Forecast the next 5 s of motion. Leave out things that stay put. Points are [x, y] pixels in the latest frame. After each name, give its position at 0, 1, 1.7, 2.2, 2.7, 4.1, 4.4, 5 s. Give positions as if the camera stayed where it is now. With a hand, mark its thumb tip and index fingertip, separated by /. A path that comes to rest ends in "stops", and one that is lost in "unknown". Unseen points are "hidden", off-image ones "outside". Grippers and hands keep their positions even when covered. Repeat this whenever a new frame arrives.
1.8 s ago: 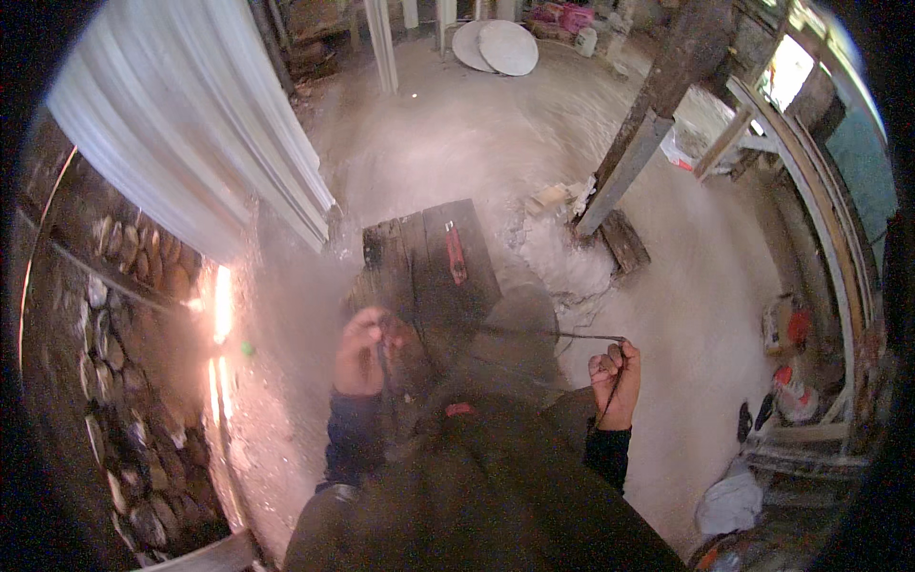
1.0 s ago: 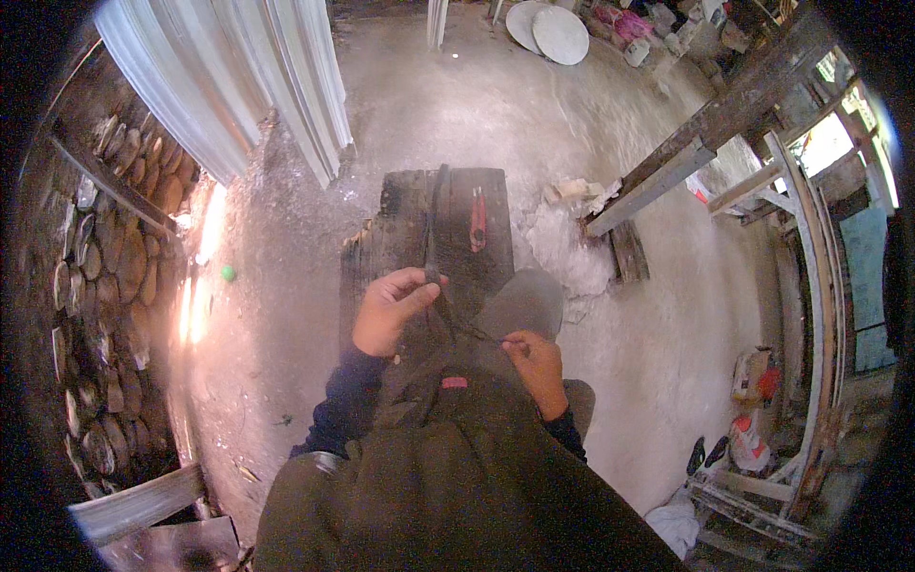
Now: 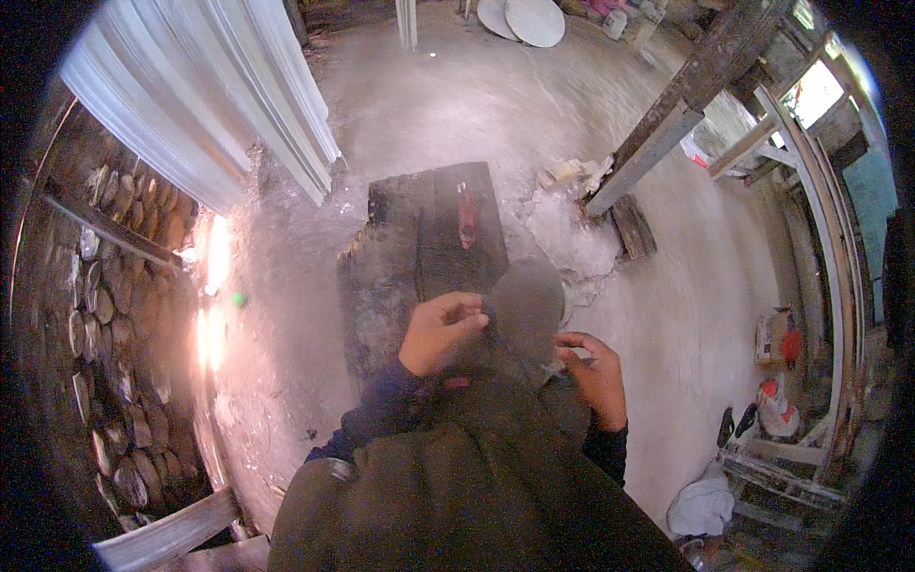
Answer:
black rubber strip: [497, 332] [514, 352] [508, 327] [619, 357] [612, 357] [605, 354] [605, 351] [519, 326]
left hand: [483, 319]/[480, 304] [512, 353]/[505, 350] [439, 322]/[449, 314] [347, 276]/[351, 270] [481, 319]/[483, 316] [429, 304]/[438, 294] [472, 323]/[472, 317] [511, 348]/[511, 341]
right hand: [558, 353]/[559, 340] [523, 353]/[529, 349] [552, 340]/[558, 337] [637, 338]/[637, 339] [625, 339]/[628, 340] [640, 367]/[635, 361] [619, 352]/[620, 341] [523, 350]/[527, 347]

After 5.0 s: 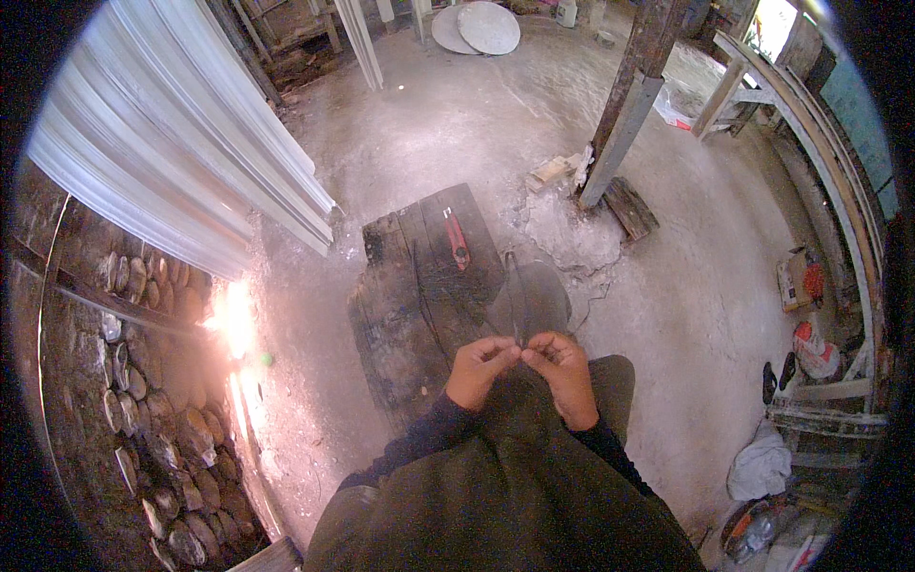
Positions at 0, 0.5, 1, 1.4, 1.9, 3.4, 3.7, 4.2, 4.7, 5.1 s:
black rubber strip: [519, 332] [517, 354] [506, 358] [506, 352] [522, 357] [522, 363] [522, 364] [527, 367] [529, 368] [519, 366]
left hand: [515, 354]/[516, 348] [513, 353]/[513, 351] [505, 345]/[506, 345] [514, 357]/[510, 355] [517, 360]/[506, 348] [513, 377]/[504, 338] [517, 377]/[515, 347] [518, 365]/[519, 355] [523, 374]/[525, 365] [513, 365]/[513, 361]
right hand: [525, 353]/[529, 350] [521, 359]/[526, 354] [519, 372]/[514, 361] [531, 350]/[531, 353] [527, 361]/[532, 360] [531, 369]/[531, 360] [529, 370]/[533, 366] [535, 367]/[526, 359] [527, 370]/[537, 362] [520, 369]/[531, 361]

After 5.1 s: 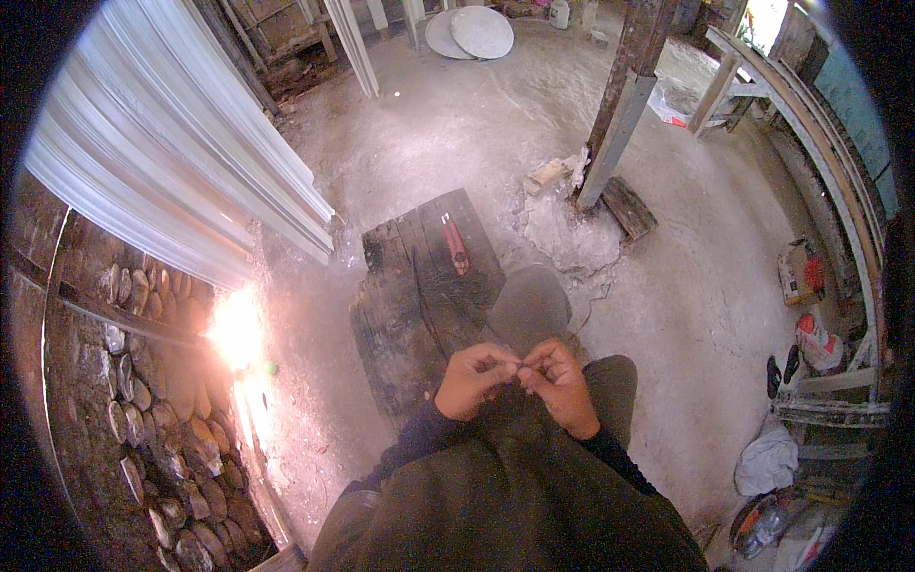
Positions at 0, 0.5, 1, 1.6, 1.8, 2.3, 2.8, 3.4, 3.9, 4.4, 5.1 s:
black rubber strip: [519, 369] [509, 361] [517, 365] [534, 358] [536, 362] [524, 367] [548, 369] [515, 364] [553, 374] [506, 357] [550, 376]
left hand: [512, 367]/[513, 364] [494, 346]/[493, 343] [512, 387]/[515, 340] [506, 369]/[498, 367] [507, 374]/[498, 373] [501, 350]/[487, 325] [519, 403]/[523, 388] [490, 345]/[486, 343] [532, 416]/[525, 408] [477, 336]/[467, 337] [528, 421]/[524, 411]
right hand: [520, 372]/[530, 363] [512, 374]/[525, 373] [512, 377]/[518, 362] [563, 355]/[564, 346] [580, 369]/[577, 352] [549, 387]/[548, 383] [570, 351]/[570, 340] [544, 407]/[541, 393] [573, 347]/[575, 338] [535, 392]/[530, 384] [560, 349]/[562, 339]

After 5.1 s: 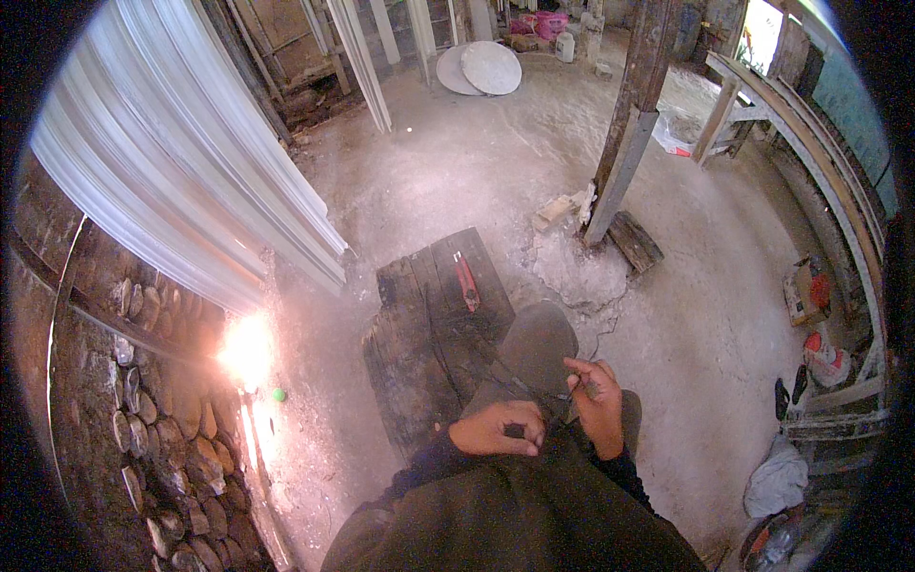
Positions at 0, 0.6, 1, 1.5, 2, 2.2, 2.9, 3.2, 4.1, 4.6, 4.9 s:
black rubber strip: [558, 408] [524, 396] [561, 415] [524, 395] [535, 404] [557, 419] [512, 404] [517, 407] [576, 410] [562, 396] [504, 379]
left hand: [537, 450]/[533, 441] [503, 383]/[496, 380] [541, 450]/[538, 441] [492, 380]/[480, 383] [520, 393]/[518, 389] [540, 459]/[539, 455] [497, 378]/[489, 377] [506, 385]/[507, 379] [568, 472]/[553, 461] [526, 419]/[530, 411] [469, 372]/[471, 367]
right hand: [567, 383]/[570, 373] [544, 446]/[546, 434] [565, 396]/[572, 391] [551, 417]/[552, 410] [540, 430]/[549, 420] [562, 396]/[570, 391] [525, 449]/[522, 438] [520, 450]/[520, 439] [576, 374]/[581, 367] [569, 378]/[564, 370] [541, 401]/[539, 394]

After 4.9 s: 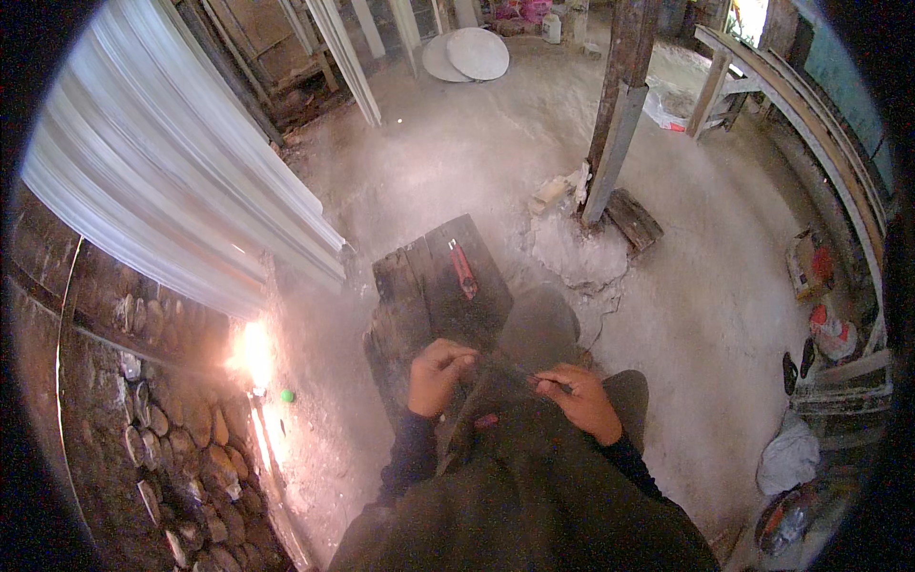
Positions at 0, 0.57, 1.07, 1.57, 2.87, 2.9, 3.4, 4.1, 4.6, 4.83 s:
black rubber strip: [503, 366] [482, 347] [422, 301] hidden hidden hidden hidden hidden hidden hidden
black rubber strip: [521, 370] [519, 368] [527, 373] [520, 370] [569, 403] [569, 403] [543, 352] [535, 354] [520, 373] [525, 366]
left hand: [468, 361]/[469, 355] [461, 337]/[461, 339] [435, 312]/[432, 305] [467, 358]/[476, 349] [476, 362]/[473, 354] [481, 360]/[478, 354] [531, 373]/[530, 372] [531, 375]/[531, 371] [520, 366]/[521, 370] [522, 365]/[527, 358]
right hand: [542, 386]/[540, 380] [525, 390]/[520, 388] [552, 403]/[559, 387] [541, 406]/[547, 399] [630, 356]/[625, 350] [620, 357]/[618, 351] [545, 372]/[549, 367] [541, 374]/[546, 369] [536, 385]/[537, 374] [542, 366]/[543, 358]

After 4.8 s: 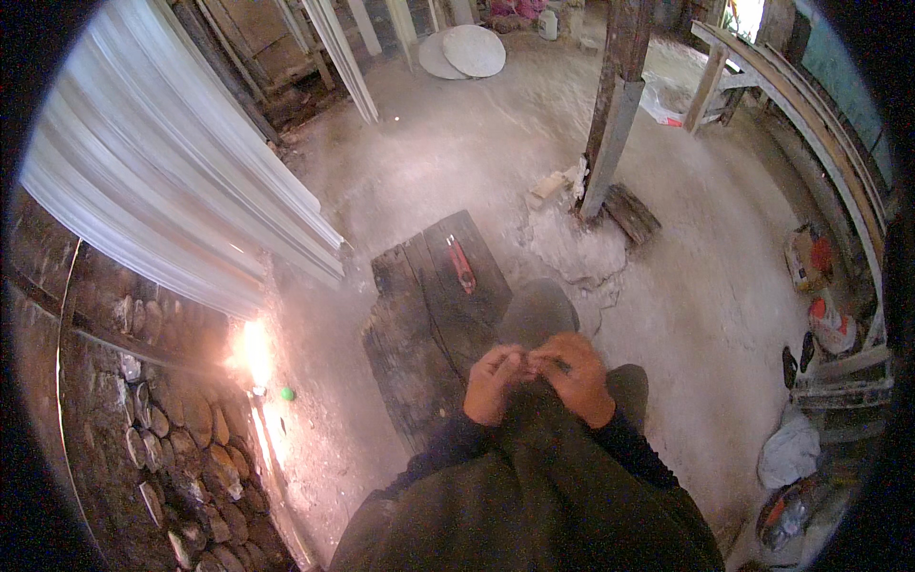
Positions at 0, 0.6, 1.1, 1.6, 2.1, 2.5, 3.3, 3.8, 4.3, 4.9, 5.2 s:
black rubber strip: [523, 360] [546, 277] [544, 284] [552, 333] [520, 352] [514, 357] [546, 355] [544, 368] [535, 370] stops
left hand: [521, 359]/[525, 352] [580, 445]/[573, 438] [584, 447]/[572, 437] [548, 378]/[556, 377] [518, 351]/[523, 359] [522, 363]/[525, 359] [528, 368]/[511, 347] [532, 381]/[535, 369] [529, 383]/[528, 364] [527, 381]/[528, 367] [529, 375]/[528, 369]
right hand: [540, 360]/[541, 352] [541, 276]/[544, 273] [536, 290]/[540, 284] [554, 339]/[557, 330] [531, 367]/[533, 363] [539, 360]/[528, 363] [539, 378]/[537, 375] [546, 368]/[547, 364] [539, 374]/[539, 368] stops

